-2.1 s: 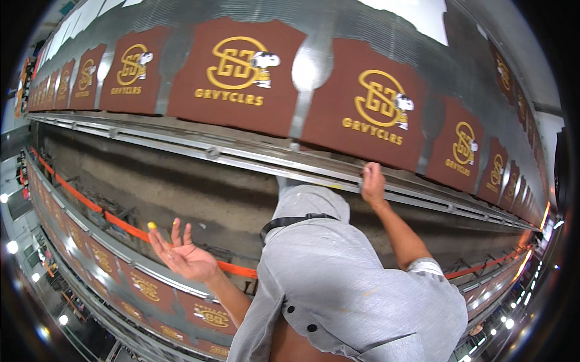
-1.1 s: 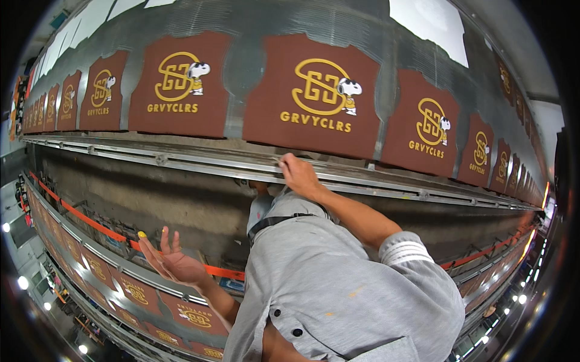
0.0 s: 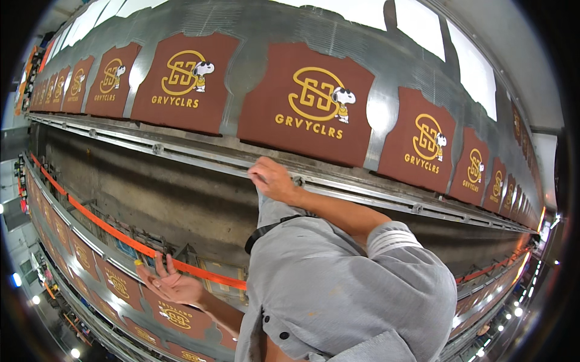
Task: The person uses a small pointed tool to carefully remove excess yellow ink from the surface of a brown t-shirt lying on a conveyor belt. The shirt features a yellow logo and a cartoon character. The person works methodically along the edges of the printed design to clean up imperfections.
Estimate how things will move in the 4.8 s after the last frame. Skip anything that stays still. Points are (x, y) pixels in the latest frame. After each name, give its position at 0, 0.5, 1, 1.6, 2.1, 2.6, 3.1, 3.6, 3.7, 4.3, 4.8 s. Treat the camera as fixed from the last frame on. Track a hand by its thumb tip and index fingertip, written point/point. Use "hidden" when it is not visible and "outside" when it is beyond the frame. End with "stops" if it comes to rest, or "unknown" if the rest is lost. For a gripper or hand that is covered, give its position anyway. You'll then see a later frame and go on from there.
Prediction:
small thin pointed pick: (249, 170) (189, 139) (163, 126) (188, 126) (125, 115) (90, 111) (78, 109) (80, 114) (80, 115) (82, 115) (62, 105)
left hand: (152, 281)/(137, 266) (101, 236)/(96, 228) (64, 205)/(63, 196) (51, 176)/(52, 172) (39, 158)/(40, 155) (35, 160)/(34, 157) (32, 161)/(33, 159) (30, 138)/(31, 135) (30, 133)/(31, 129) (29, 121)/(31, 117) (26, 130)/(28, 127)
right hand: (253, 176)/(253, 174) (195, 139)/(195, 137) (165, 130)/(167, 128) (186, 130)/(189, 128) (167, 104)/(172, 102) (90, 112)/(91, 112) (77, 111)/(79, 111) (79, 117)/(80, 116) (79, 118)/(80, 118) (80, 117)/(82, 116) (61, 107)/(63, 107)

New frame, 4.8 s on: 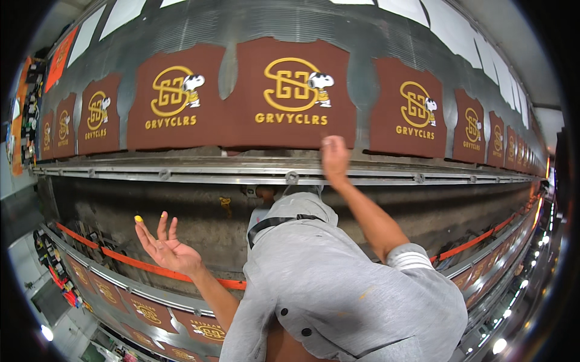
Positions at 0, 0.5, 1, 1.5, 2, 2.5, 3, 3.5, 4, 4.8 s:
small thin pointed pick: (323, 138) (289, 145) (309, 150) (209, 122) (134, 143) (148, 140) (76, 129) (63, 166) (64, 157) (45, 180)
left hand: (157, 243)/(139, 223) (122, 269)/(113, 260) (81, 210)/(79, 200) (60, 181)/(58, 171) (54, 227)/(53, 223) (46, 215)/(47, 210) (36, 210)/(35, 207) (42, 227)/(43, 227) (39, 223)/(39, 222) (48, 233)/(51, 240)
right hand: (331, 142)/(330, 142) (290, 151)/(293, 150) (308, 154)/(310, 153) (209, 125)/(212, 125) (134, 147)/(137, 145) (146, 143)/(150, 142) (76, 130)/(78, 127) (63, 165)/(65, 164) (64, 159)/(65, 157) (46, 181)/(47, 180)

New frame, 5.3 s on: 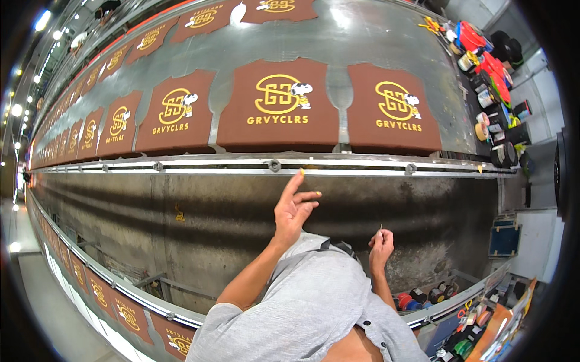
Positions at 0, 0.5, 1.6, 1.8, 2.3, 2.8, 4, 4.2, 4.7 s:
small thin pointed pick: (381, 228) (333, 171) (301, 166) (311, 165) (323, 162) (237, 145) (187, 127) (133, 142) (116, 156)
left hand: (309, 202)/(299, 175) (223, 178)/(210, 164) (282, 153)/(252, 147) (283, 156)/(252, 149) (236, 175)/(216, 168) (158, 237)/(147, 231) (80, 186)/(79, 184) (74, 192)/(73, 190) (63, 211)/(64, 211)
right hand: (380, 233)/(378, 233) (337, 171)/(339, 170) (307, 176)/(305, 172) (313, 169)/(313, 166) (326, 162)/(325, 162) (240, 147)/(241, 149) (188, 128)/(190, 127) (133, 143)/(135, 144) (115, 157)/(118, 157)

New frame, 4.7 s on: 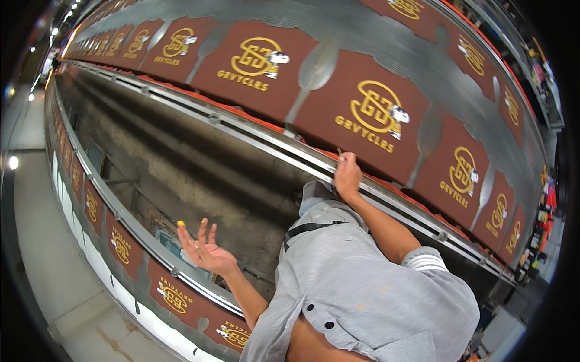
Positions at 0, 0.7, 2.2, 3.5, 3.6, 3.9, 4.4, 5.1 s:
small thin pointed pick: (340, 152) (359, 165) (191, 89) (125, 71) (127, 69) (130, 69) (137, 70) (94, 65)
left hand: (195, 243)/(179, 227) (143, 143)/(138, 133) (83, 125)/(83, 121) (68, 98)/(69, 96) (67, 100)/(67, 98) (66, 94)/(67, 93) (69, 75)/(70, 74) (65, 78)/(66, 77)
right hand: (342, 156)/(343, 156) (358, 167)/(361, 169) (189, 91)/(194, 92) (124, 72)/(127, 72) (125, 71)/(128, 71) (129, 71)/(131, 71) (134, 72)/(137, 74) (94, 64)/(95, 64)

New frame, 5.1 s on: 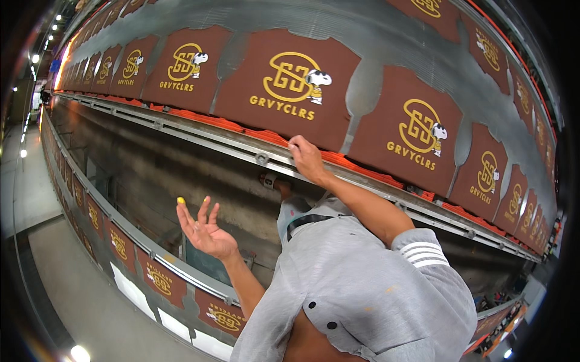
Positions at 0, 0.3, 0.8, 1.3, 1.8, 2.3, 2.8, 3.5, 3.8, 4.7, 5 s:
small thin pointed pick: (289, 146) (256, 128) (278, 124) (154, 101) (129, 100) (125, 94) (132, 94) (104, 92) (96, 91) (100, 90) (87, 90)
left hand: (197, 223)/(179, 204) (143, 229)/(135, 216) (112, 208)/(109, 197) (75, 177)/(75, 171) (76, 164)/(77, 160) (66, 154)/(66, 151) (61, 132)/(62, 130) (58, 117)/(59, 114) (54, 119)/(56, 117) (53, 113)/(54, 111) (52, 105)/(53, 104)
right hand: (292, 145)/(292, 144) (258, 133)/(262, 132) (278, 129)/(283, 129) (155, 102)/(157, 100) (129, 100)/(131, 98) (124, 95)/(128, 95) (131, 97)/(132, 96) (94, 93)/(94, 91) (95, 92)/(97, 91) (99, 92)/(100, 91) (95, 81)/(96, 79)

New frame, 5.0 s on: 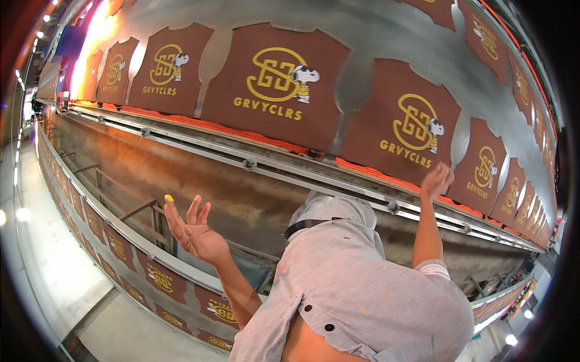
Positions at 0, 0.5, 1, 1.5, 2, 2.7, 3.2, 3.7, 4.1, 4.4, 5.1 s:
small thin pointed pick: (375, 165) (206, 120) (212, 116) (126, 109) (98, 117) (82, 134) (74, 137) (67, 122) (71, 112) (74, 112) (78, 108)
left hand: (183, 226)/(164, 204) (124, 208)/(117, 195) (95, 213)/(93, 206) (66, 184)/(64, 182) (61, 174)/(62, 174) (56, 172)/(57, 171) (54, 167)/(56, 167) (48, 150)/(50, 150) (49, 131)/(50, 127) (50, 126)/(50, 122) (50, 111)/(51, 108)
right hand: (439, 167)/(441, 165) (209, 122)/(209, 119) (211, 116)/(216, 115) (126, 111)/(127, 111) (100, 115)/(100, 115) (82, 136)/(83, 136) (74, 137)/(75, 136) (67, 122)/(68, 123) (71, 112)/(72, 112) (73, 113)/(74, 113) (78, 110)/(79, 109)

